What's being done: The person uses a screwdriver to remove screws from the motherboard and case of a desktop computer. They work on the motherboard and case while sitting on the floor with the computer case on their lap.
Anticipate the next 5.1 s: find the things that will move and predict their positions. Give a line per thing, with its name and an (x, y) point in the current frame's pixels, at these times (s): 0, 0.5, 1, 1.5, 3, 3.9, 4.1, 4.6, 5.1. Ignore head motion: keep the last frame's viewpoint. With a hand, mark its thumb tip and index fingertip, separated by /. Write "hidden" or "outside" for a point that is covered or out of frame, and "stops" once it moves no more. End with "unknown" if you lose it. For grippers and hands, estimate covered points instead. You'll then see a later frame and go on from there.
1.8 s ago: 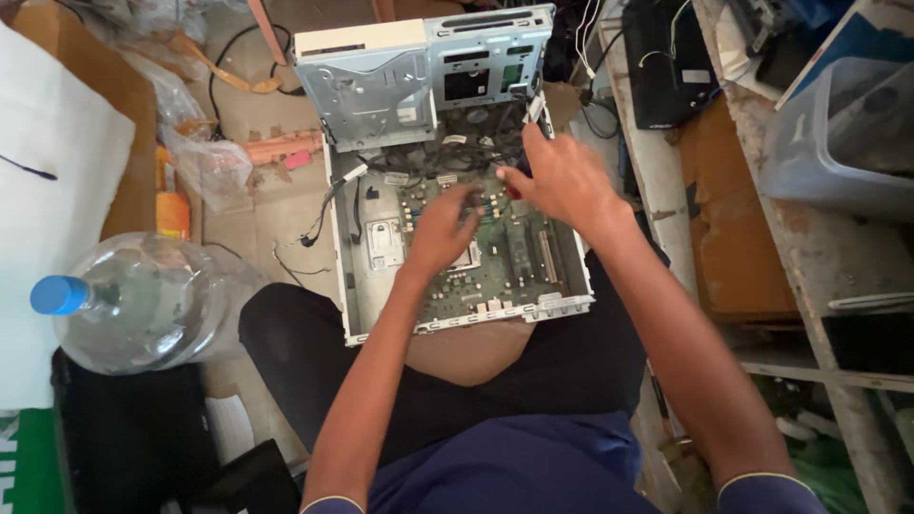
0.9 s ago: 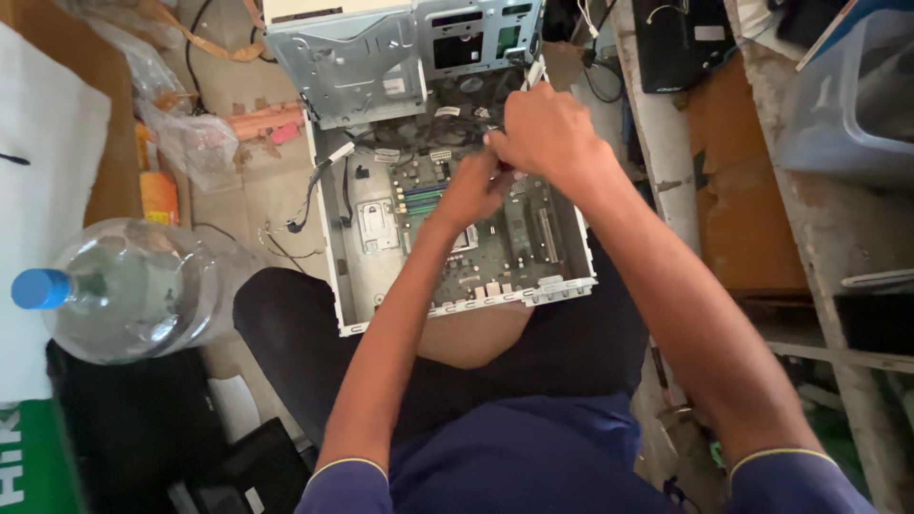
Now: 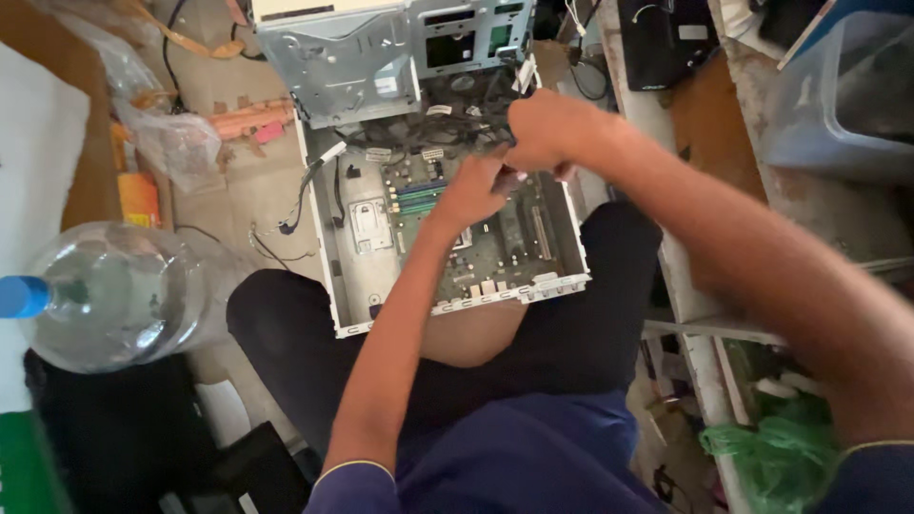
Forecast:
blue and red screwdriver: (511, 168) (505, 168) (505, 178) (518, 168) (556, 183) (507, 161) (497, 159) (518, 157) (522, 162)
left hand: (513, 181)/(515, 159) (514, 182)/(514, 167) (513, 186)/(519, 172) (522, 185)/(518, 170) (526, 202)/(529, 198) (504, 188)/(511, 180) (493, 183)/(498, 171) (463, 197)/(464, 184) (452, 201)/(453, 194)
right hand: (522, 163)/(542, 157) (518, 190)/(540, 170) (529, 181)/(530, 166) (521, 169)/(546, 174) (532, 181)/(555, 193) (475, 159)/(490, 123) (476, 154)/(515, 137) (515, 159)/(524, 118) (503, 148)/(536, 125)

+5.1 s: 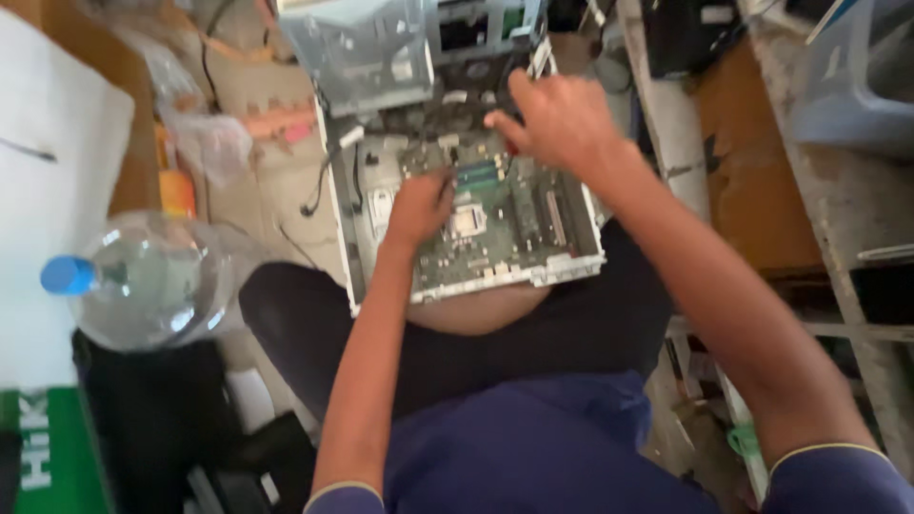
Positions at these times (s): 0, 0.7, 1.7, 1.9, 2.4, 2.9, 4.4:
blue and red screwdriver: (513, 138) (510, 132) (500, 125) (499, 124) (507, 125) (512, 121) (520, 116)
left hand: (451, 184)/(452, 177) (453, 184)/(455, 177) (507, 156)/(513, 122) (507, 155)/(512, 116) (511, 153)/(513, 124) (517, 149)/(516, 130) (520, 367)/(513, 355)
right hand: (493, 125)/(525, 101) (490, 123)/(529, 100) (505, 130)/(508, 86) (488, 125)/(519, 89) (504, 125)/(522, 87) (512, 121)/(520, 84) (504, 120)/(531, 94)

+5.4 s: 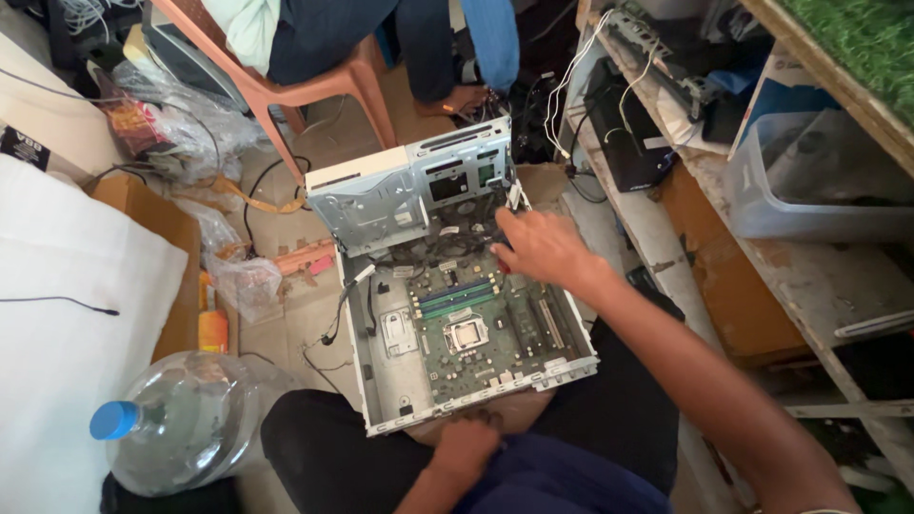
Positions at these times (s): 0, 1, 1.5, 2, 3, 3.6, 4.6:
left hand: (496, 439)/(491, 426) (501, 273)/(498, 257) (503, 278)/(497, 272) (502, 279)/(502, 258) stops
right hand: (496, 249)/(511, 225) (481, 256)/(504, 233) (475, 261)/(501, 234) (483, 262)/(503, 236) (483, 261)/(486, 228) (489, 261)/(495, 231) (486, 254)/(491, 229)

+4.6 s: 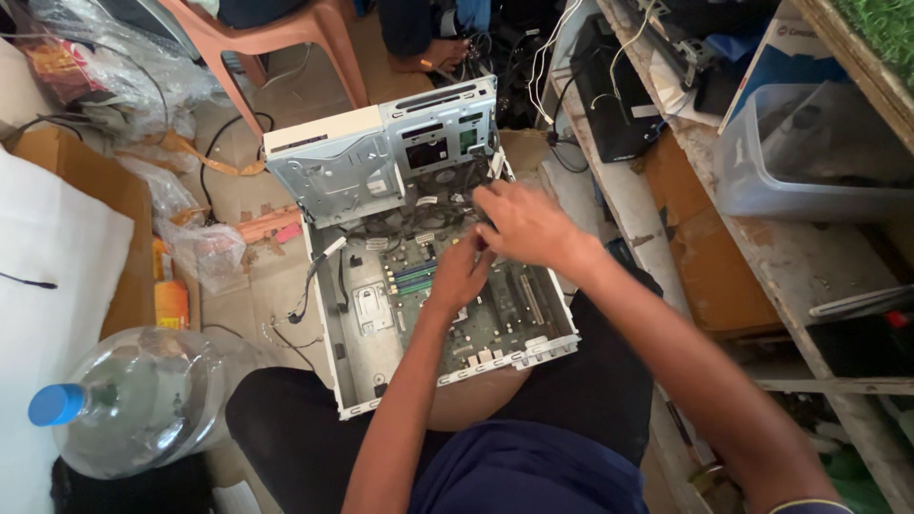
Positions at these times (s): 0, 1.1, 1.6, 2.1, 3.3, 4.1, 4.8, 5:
left hand: (491, 251)/(485, 233) (491, 250)/(483, 234) (490, 252)/(480, 251) (489, 249)/(484, 240) (491, 251)/(485, 238) (485, 250)/(479, 220) (489, 251)/(482, 239) (487, 250)/(480, 229)

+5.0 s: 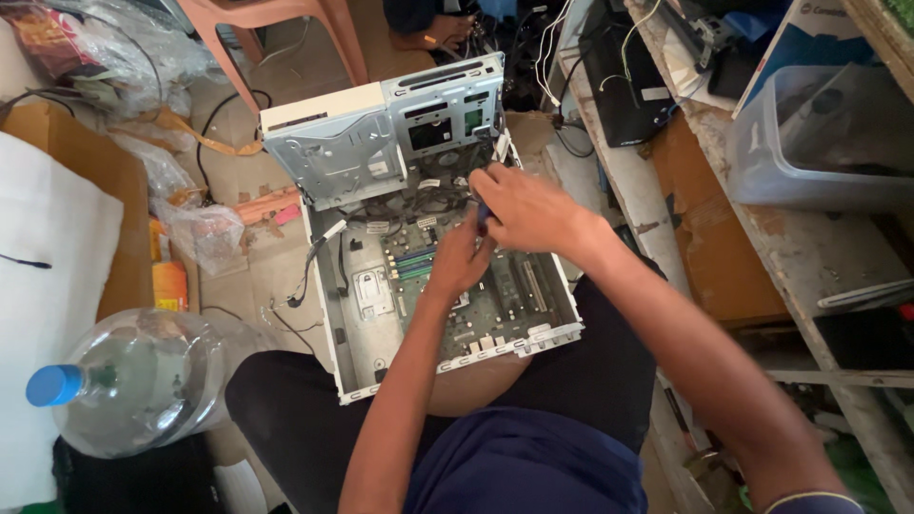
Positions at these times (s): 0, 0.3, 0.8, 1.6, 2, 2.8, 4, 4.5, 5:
blue and red screwdriver: (483, 218) (483, 216) (485, 216) (462, 206) (422, 204) (424, 204) (423, 208) (423, 206) (432, 206)
left hand: (491, 236)/(484, 214) (489, 238)/(481, 207) (491, 239)/(485, 218) (480, 221)/(474, 208) (451, 208)/(447, 196) stops
right hand: (487, 217)/(484, 187) (484, 221)/(484, 186) (480, 223)/(484, 186) (511, 230)/(507, 222) (487, 246)/(489, 238) (490, 244)/(490, 237) (856, 259)/(862, 240) unknown

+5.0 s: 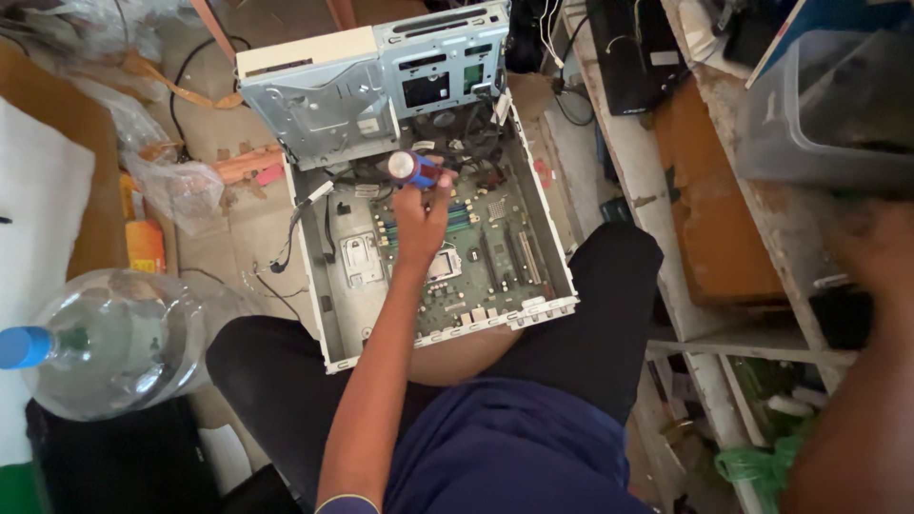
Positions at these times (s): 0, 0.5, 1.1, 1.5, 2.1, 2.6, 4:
blue and red screwdriver: (420, 171) (458, 196) (547, 170) (537, 182) (536, 182) (539, 179) (534, 168)
left hand: (445, 177)/(441, 164) (472, 201)/(463, 175) (414, 170)/(415, 161) (434, 172)/(439, 190) (434, 172)/(439, 196) (438, 173)/(441, 194) (533, 195)/(530, 166)
right hand: (834, 218)/(865, 201) (443, 232)/(474, 161) (539, 158)/(575, 144) (524, 174)/(559, 158) (526, 174)/(558, 159) (529, 171)/(562, 155) (530, 178)/(542, 153)

